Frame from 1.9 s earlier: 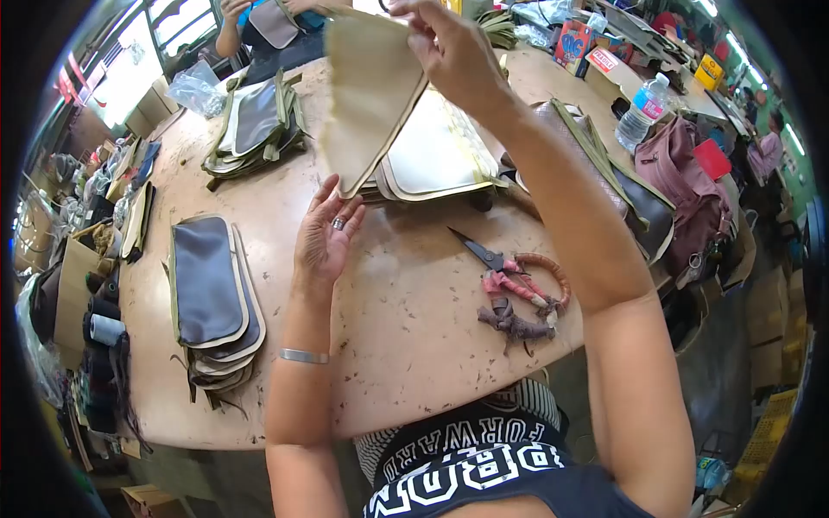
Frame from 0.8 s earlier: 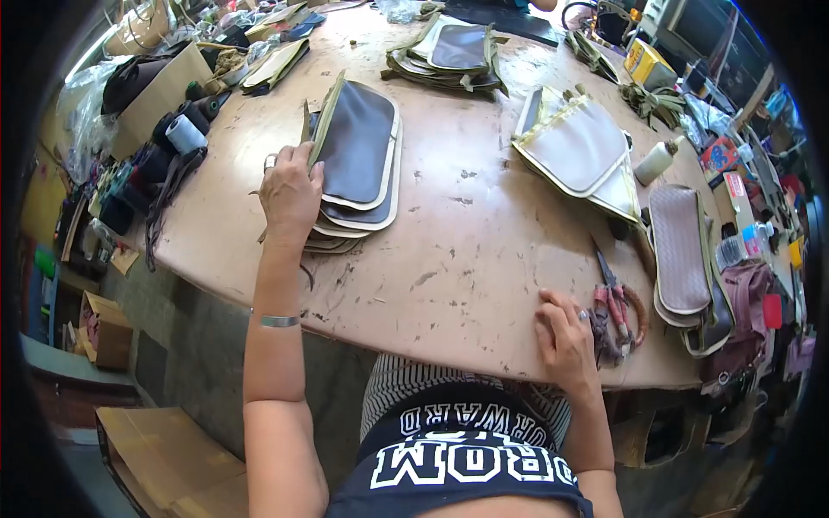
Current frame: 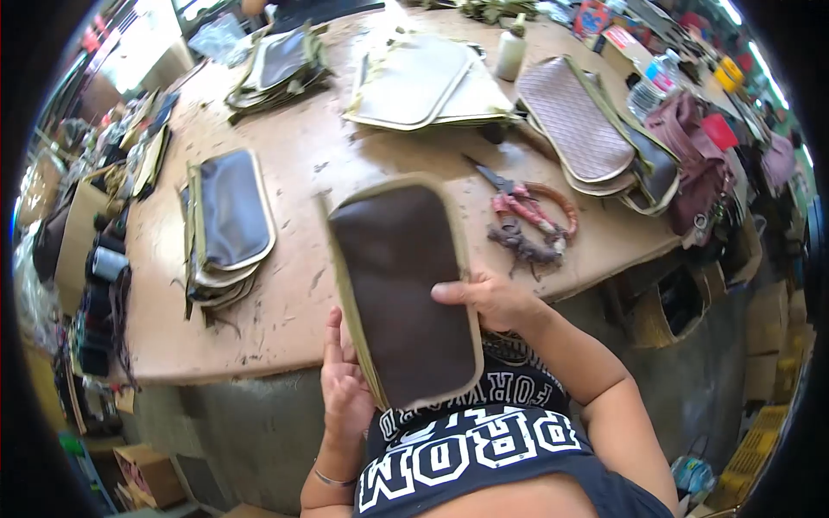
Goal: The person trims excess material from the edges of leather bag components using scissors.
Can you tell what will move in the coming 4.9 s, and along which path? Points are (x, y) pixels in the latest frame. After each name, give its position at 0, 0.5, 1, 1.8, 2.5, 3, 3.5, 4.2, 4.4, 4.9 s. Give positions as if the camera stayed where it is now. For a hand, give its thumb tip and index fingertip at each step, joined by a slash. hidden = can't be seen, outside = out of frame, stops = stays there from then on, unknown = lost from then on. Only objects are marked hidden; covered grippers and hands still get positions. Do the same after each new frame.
black and brown leather pouch with olive zipper: (402, 291) (405, 327) (388, 324) (395, 321) (394, 325) (372, 337) (358, 331) (361, 337) (360, 342) (357, 348)
scissors with cloth-wrapped handles: (518, 207) (518, 207) (518, 207) (517, 205) (550, 280) (533, 319) (502, 354) (499, 353) (499, 349) (504, 347)
left hand: (364, 379)/(339, 310) (385, 353)/(380, 318) (382, 360)/(366, 320) (394, 349)/(415, 323) (381, 368)/(395, 345) (411, 376)/(415, 355) (386, 362)/(395, 346) (422, 372)/(427, 346) (423, 373)/(427, 349) (414, 377)/(416, 357)
right hand: (435, 288)/(415, 282) (452, 296)/(431, 292) (473, 250)/(479, 251) (537, 220)/(544, 204) (532, 321)/(536, 282) (527, 341)/(520, 333) (500, 407)/(483, 357) (486, 391)/(494, 362) (486, 388)/(496, 356) (497, 387)/(507, 358)

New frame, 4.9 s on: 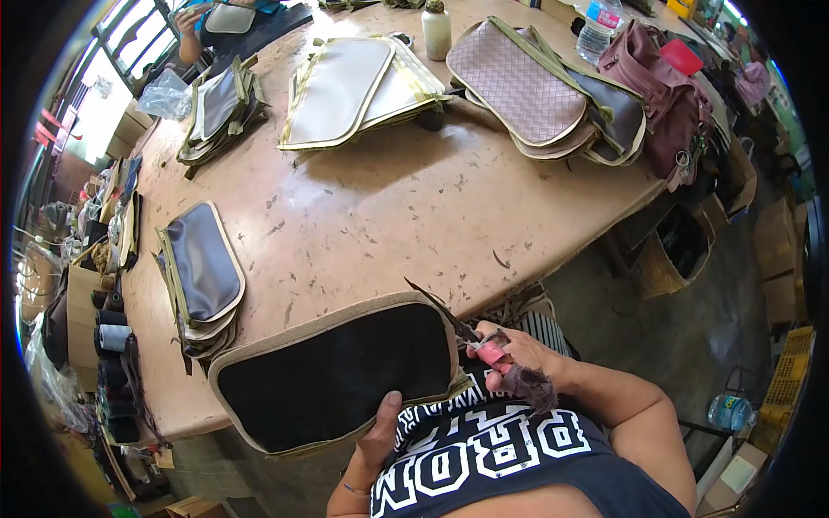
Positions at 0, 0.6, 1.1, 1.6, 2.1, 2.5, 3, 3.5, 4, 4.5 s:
black and brown leather pouch with olive zipper: (334, 373) (336, 375) (328, 376) (342, 372) (355, 367) (354, 368) (353, 365) (352, 360) (363, 354) (365, 351)
scissors with cloth-wrapped handles: (479, 346) (482, 348) (492, 352) (491, 352) (488, 353) (479, 355) (470, 357) (452, 353) (448, 346) (450, 342)
left hand: (392, 393)/(391, 372) (389, 400)/(386, 382) (374, 408)/(356, 381) (382, 409)/(368, 383) (396, 416)/(382, 381) (394, 416)/(383, 383) (394, 430)/(385, 391) (374, 397)/(363, 364) (388, 397)/(373, 362) (385, 387)/(376, 362)
right hand: (474, 393)/(484, 357) (480, 388)/(481, 349) (497, 383)/(500, 357) (499, 394)/(500, 353) (499, 391)/(498, 356) (494, 388)/(493, 365) (482, 381)/(482, 364) (462, 394)/(460, 359) (455, 386)/(451, 359) (455, 376)/(452, 352)

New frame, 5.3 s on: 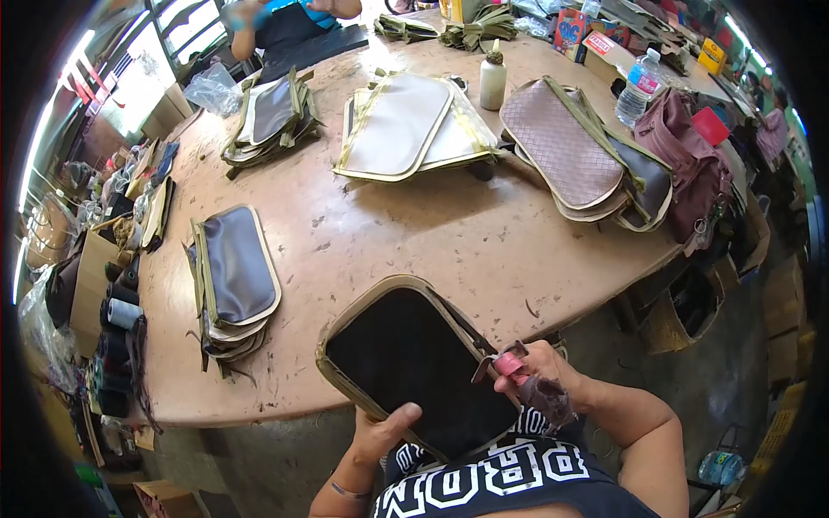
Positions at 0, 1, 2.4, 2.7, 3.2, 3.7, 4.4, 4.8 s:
black and brown leather pouch with olive zipper: (414, 368) (436, 363) (434, 395) (428, 394) (407, 375) (404, 362) (392, 328) (403, 327)
scissors with cloth-wrapped handles: (497, 360) (522, 346) (539, 357) (550, 354) (563, 330) (521, 346) (531, 340) (495, 406)
left hand: (417, 407)/(404, 370) (431, 400)/(422, 361) (411, 422)/(416, 389) (406, 419)/(411, 391) (391, 402)/(389, 360) (291, 372)/(317, 323) (393, 415)/(391, 390) (400, 416)/(404, 403)
right hand: (490, 394)/(489, 374) (517, 392)/(515, 355) (547, 377)/(551, 353) (560, 379)/(556, 352) (555, 362)/(562, 342) (499, 407)/(485, 355) (525, 347)/(516, 352) (500, 435)/(518, 417)

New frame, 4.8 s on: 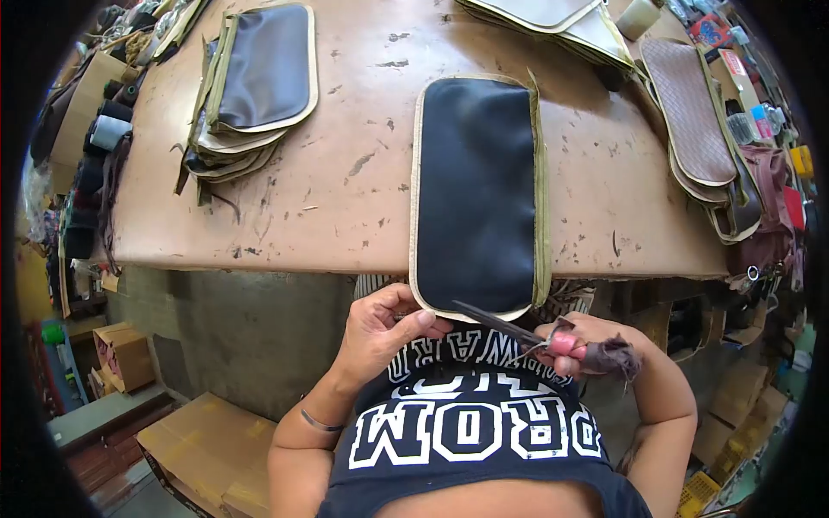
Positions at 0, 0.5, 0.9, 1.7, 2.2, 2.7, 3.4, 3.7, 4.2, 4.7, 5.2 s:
black and brown leather pouch with olive zipper: (479, 197) (481, 198) (493, 191) (536, 184) (536, 181) (535, 183) (537, 187) (543, 195) (550, 203) (547, 128) (460, 168)
scissors with cloth-wrapped handles: (547, 341) (532, 337) (565, 351) (646, 291) (577, 287) (564, 277) (559, 300) (554, 320) (562, 362) (593, 368) (579, 341)
left hand: (431, 315)/(439, 298) (435, 314)/(443, 308) (421, 273)/(418, 254) (463, 261)/(462, 223) (460, 250)/(450, 213) (457, 252)/(449, 209) (462, 259)/(453, 213) (474, 273)/(463, 219) (481, 292)/(481, 236) (431, 112)/(428, 105) (443, 293)/(436, 244)
right hand: (549, 382)/(559, 363) (534, 362)/(560, 364) (561, 390)/(562, 367) (650, 326)/(620, 307) (597, 315)/(599, 316) (579, 301)/(585, 310) (570, 324)/(573, 328) (554, 352)/(580, 357) (562, 395)/(586, 384) (586, 405)/(593, 379) (571, 382)/(582, 355)

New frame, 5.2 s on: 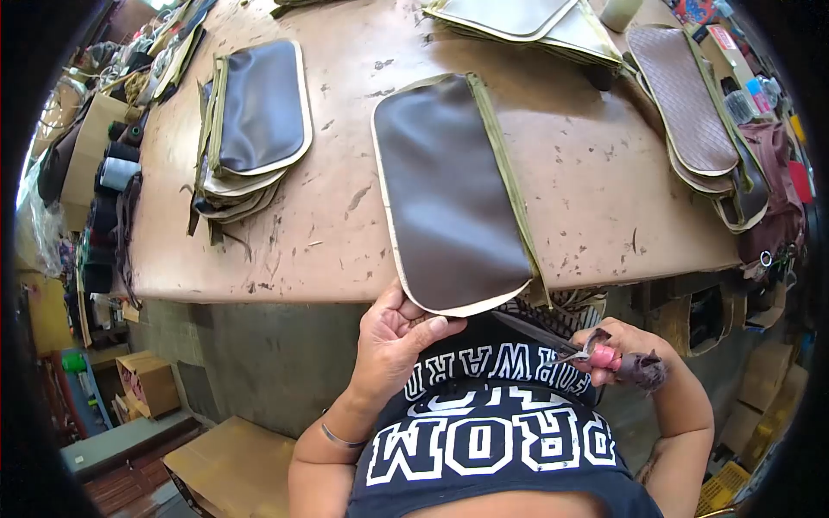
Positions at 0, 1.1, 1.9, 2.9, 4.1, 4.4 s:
black and brown leather pouch with olive zipper: (451, 194) (448, 194) (454, 200) (469, 209) (489, 206) (491, 205)
scissors with cloth-wrapped handles: (586, 352) (531, 319) (532, 338) (549, 350) (559, 356) (556, 354)
left hand: (443, 317)/(435, 269) (439, 311)/(423, 264) (438, 316)/(436, 272) (456, 324)/(445, 278) (491, 322)/(476, 279) (494, 323)/(478, 281)
right hand: (578, 393)/(590, 365) (542, 340)/(585, 343) (539, 363)/(551, 370) (556, 372)/(578, 383) (569, 372)/(560, 390) (566, 370)/(561, 390)

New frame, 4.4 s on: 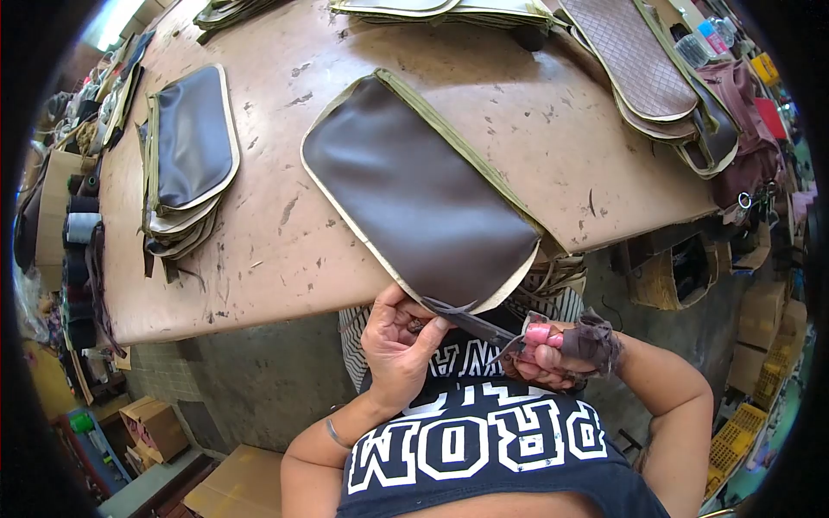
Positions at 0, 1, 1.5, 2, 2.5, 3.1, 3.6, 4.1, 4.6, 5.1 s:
black and brown leather pouch with olive zipper: (420, 193) (429, 219) (430, 228) (403, 219) (413, 210) (433, 199) stops
scissors with cloth-wrapped handles: (521, 339) (563, 316) (566, 309) (550, 288) (551, 258) (536, 313) (476, 294) (473, 290) (465, 289) (468, 305)
left hand: (444, 317)/(420, 276) (449, 327)/(453, 299) (434, 316)/(452, 304) (308, 241)/(274, 208) (291, 226)/(281, 191) (342, 287)/(329, 238) (342, 281)/(326, 231) (344, 282)/(324, 234) (344, 286)/(324, 235) (345, 289)/(330, 236)
right hand: (532, 356)/(535, 375) (561, 346)/(571, 345) (572, 339)/(572, 335) (541, 323)/(560, 322) (546, 289)/(559, 303) (535, 348)/(528, 324) (495, 308)/(513, 335) (489, 293)/(514, 324) (479, 296)/(496, 323) (478, 319)/(516, 340)

